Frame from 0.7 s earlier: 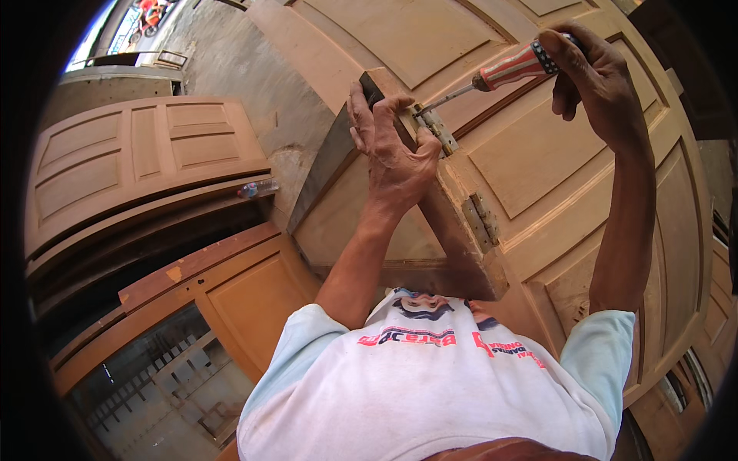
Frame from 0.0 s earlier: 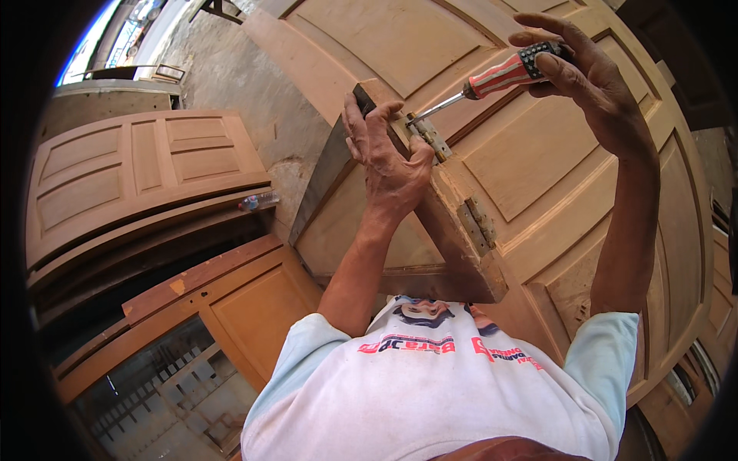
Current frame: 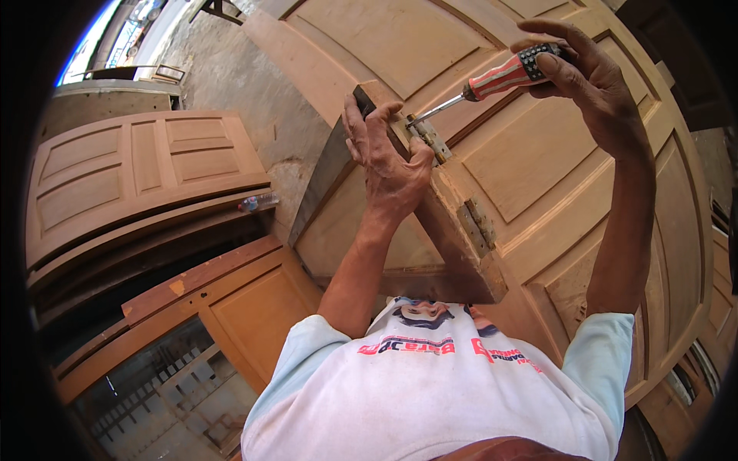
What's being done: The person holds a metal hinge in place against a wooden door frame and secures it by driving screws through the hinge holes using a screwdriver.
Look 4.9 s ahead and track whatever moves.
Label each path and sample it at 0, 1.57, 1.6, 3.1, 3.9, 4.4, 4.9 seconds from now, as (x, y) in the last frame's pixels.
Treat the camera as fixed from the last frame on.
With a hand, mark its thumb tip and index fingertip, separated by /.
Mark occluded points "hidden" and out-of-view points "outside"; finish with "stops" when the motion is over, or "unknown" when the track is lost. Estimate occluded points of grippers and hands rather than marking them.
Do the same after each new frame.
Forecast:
screwdriver with stars-and-stripes handle: (494, 81) (463, 82) (464, 83) (485, 84) (503, 79) (479, 109) (511, 98)
left hand: (412, 142)/(395, 107) (420, 142)/(397, 105) (417, 145)/(394, 107) (420, 143)/(399, 105) (433, 144)/(408, 98) (431, 147)/(406, 101) (428, 144)/(412, 106)
right hand: (543, 30)/(522, 40) (507, 46)/(504, 23) (500, 47)/(496, 26) (530, 45)/(519, 30) (538, 30)/(536, 42) (508, 109)/(490, 80) (561, 92)/(554, 61)

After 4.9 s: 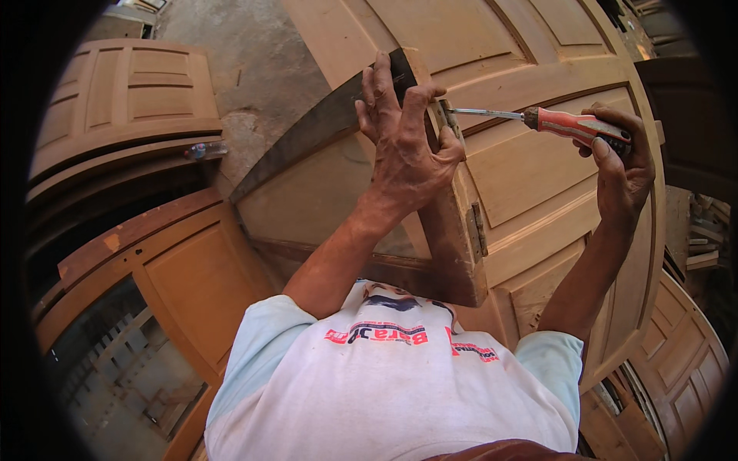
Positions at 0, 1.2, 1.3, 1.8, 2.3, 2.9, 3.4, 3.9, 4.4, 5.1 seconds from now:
screwdriver with stars-and-stripes handle: (548, 121) (540, 101) (540, 98) (531, 95) (535, 100) (540, 111) (537, 104) stops
right hand: (598, 137)/(600, 108) (594, 110)/(588, 76) (593, 102)/(582, 69) (576, 79)/(570, 58) (561, 105)/(565, 92) (563, 128)/(574, 113) (560, 120)/(563, 94) (563, 115)/(569, 96) (560, 123)/(576, 103) (546, 113)/(589, 117)

